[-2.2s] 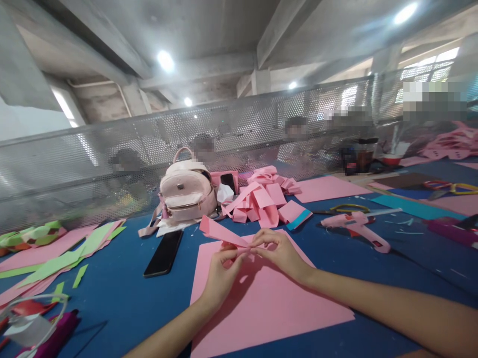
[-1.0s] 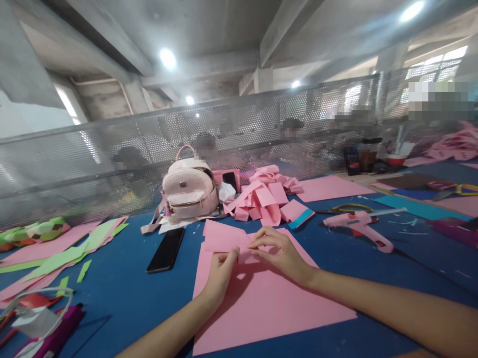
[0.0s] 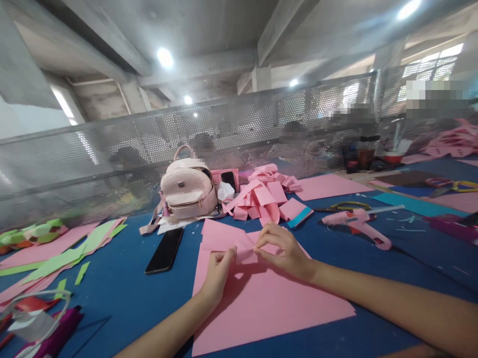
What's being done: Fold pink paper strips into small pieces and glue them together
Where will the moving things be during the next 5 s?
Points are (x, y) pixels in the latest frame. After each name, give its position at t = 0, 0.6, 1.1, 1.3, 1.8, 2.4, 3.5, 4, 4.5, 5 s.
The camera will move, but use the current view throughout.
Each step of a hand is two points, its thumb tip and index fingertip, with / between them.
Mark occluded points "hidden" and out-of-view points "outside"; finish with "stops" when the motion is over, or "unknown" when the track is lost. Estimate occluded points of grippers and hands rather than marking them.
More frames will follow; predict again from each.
left hand: (237, 244)/(224, 269) (236, 243)/(221, 267) (238, 246)/(224, 267) (238, 247)/(224, 267) (237, 247)/(221, 266) (238, 247)/(222, 266) (242, 246)/(224, 270) (250, 250)/(258, 263) (245, 256)/(252, 266) (246, 256)/(256, 250)
right hand: (256, 249)/(258, 252) (255, 247)/(256, 248) (254, 264)/(259, 254) (254, 261)/(258, 255) (253, 256)/(257, 255) (259, 253)/(259, 250) (255, 258)/(253, 251) (252, 251)/(254, 251) (252, 253)/(253, 253) (253, 247)/(250, 248)

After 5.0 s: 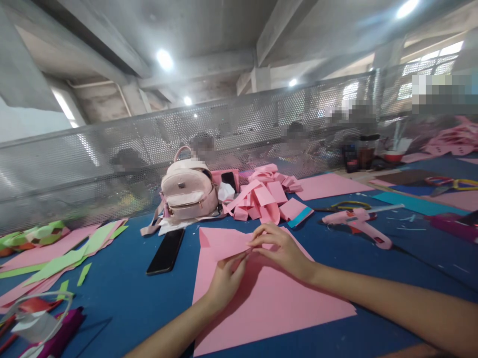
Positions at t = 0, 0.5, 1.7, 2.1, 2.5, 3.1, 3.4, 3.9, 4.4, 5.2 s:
folded pink paper piece: (226, 245) (229, 239) (241, 239) (241, 240) (240, 238) (238, 236) (235, 234) (248, 235) (244, 237) (242, 237)
left hand: (246, 255)/(256, 250) (247, 251)/(256, 250) (245, 248)/(246, 253) (245, 249)/(247, 257) (239, 244)/(240, 249) (235, 242)/(240, 247) (236, 246)/(242, 249) (228, 240)/(233, 246) (223, 232)/(227, 224) (241, 260)/(240, 233)
right hand: (252, 247)/(249, 248) (252, 245)/(255, 249) (252, 253)/(256, 255) (252, 252)/(258, 258) (254, 247)/(259, 251) (256, 247)/(262, 252) (259, 238)/(257, 242) (259, 237)/(254, 227) (259, 239)/(252, 228) (260, 239)/(260, 242)

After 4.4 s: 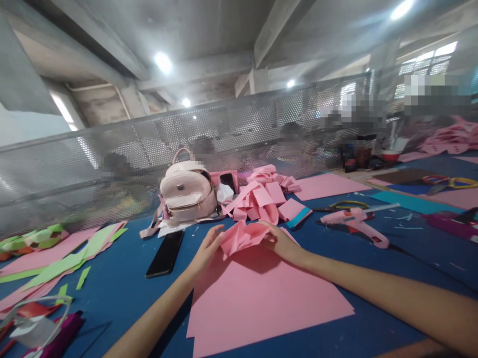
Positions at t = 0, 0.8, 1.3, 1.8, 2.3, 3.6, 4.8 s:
folded pink paper piece: (243, 238) (240, 239) (241, 238) (239, 233) (239, 234) (239, 222) (242, 225)
left hand: (222, 233)/(226, 226) (240, 261)/(239, 234) (246, 266)/(245, 250) (238, 249)/(233, 234) (240, 252)/(236, 239) (230, 236)/(217, 218) (236, 240)/(234, 229)
right hand: (257, 240)/(250, 229) (258, 240)/(258, 243) (254, 234)/(253, 236) (253, 239)/(257, 238) (254, 243)/(262, 243) (253, 238)/(254, 212) (252, 240)/(248, 230)

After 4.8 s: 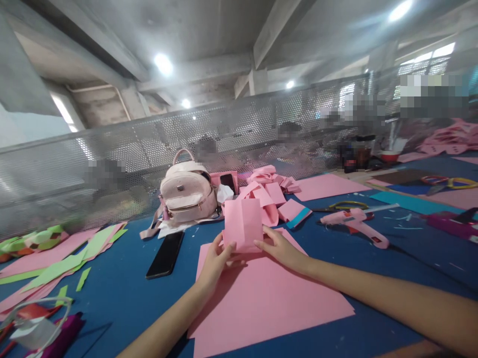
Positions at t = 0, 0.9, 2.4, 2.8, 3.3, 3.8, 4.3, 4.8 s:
folded pink paper piece: (243, 226) (249, 232) (246, 238) (247, 238) (238, 236) (238, 237) (241, 239) (242, 239)
left hand: (237, 240)/(234, 230) (239, 249)/(239, 231) (239, 250)/(245, 239) (241, 248)/(241, 248) (228, 236)/(224, 252) (230, 236)/(222, 253) (238, 247)/(242, 237) (245, 249)/(251, 248)
right hand: (253, 241)/(248, 230) (252, 248)/(248, 232) (256, 250)/(247, 234) (256, 252)/(248, 236) (253, 251)/(245, 231) (253, 246)/(248, 239) (257, 248)/(248, 242) (256, 248)/(249, 245)

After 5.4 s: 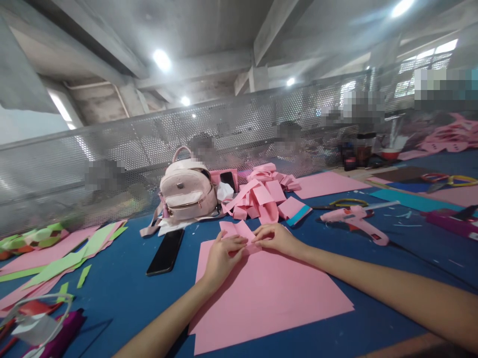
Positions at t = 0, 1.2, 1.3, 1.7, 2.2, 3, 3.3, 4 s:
left hand: (245, 248)/(251, 246) (238, 249)/(244, 249) (238, 249)/(244, 250) (243, 247)/(251, 246) (236, 250)/(237, 256) (231, 254)/(234, 244) (233, 253)/(234, 252) (227, 246)/(234, 243)
right hand: (256, 243)/(252, 242) (257, 243)/(258, 242) (257, 243)/(259, 242) (256, 243)/(258, 242) (256, 243)/(258, 242) (257, 237)/(257, 237) (258, 235)/(258, 236) (257, 239)/(257, 233)

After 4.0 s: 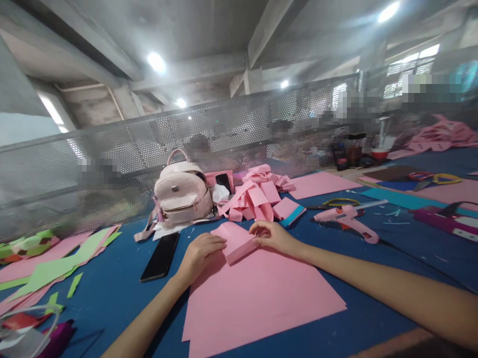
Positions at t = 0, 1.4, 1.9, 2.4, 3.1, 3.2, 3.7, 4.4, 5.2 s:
folded pink paper piece: (235, 242) (232, 227) (232, 227) (230, 227) (240, 242) (244, 240) (241, 241) (238, 224) (233, 223)
left hand: (222, 248)/(228, 246) (218, 236)/(219, 220) unknown
right hand: (252, 241)/(251, 235) (249, 243)/(249, 234) (251, 242)/(248, 239) (255, 240)/(254, 235) (253, 248)/(247, 240) (250, 251)/(245, 240) (250, 252)/(242, 241) (249, 274)/(227, 251) (252, 233)/(250, 208)

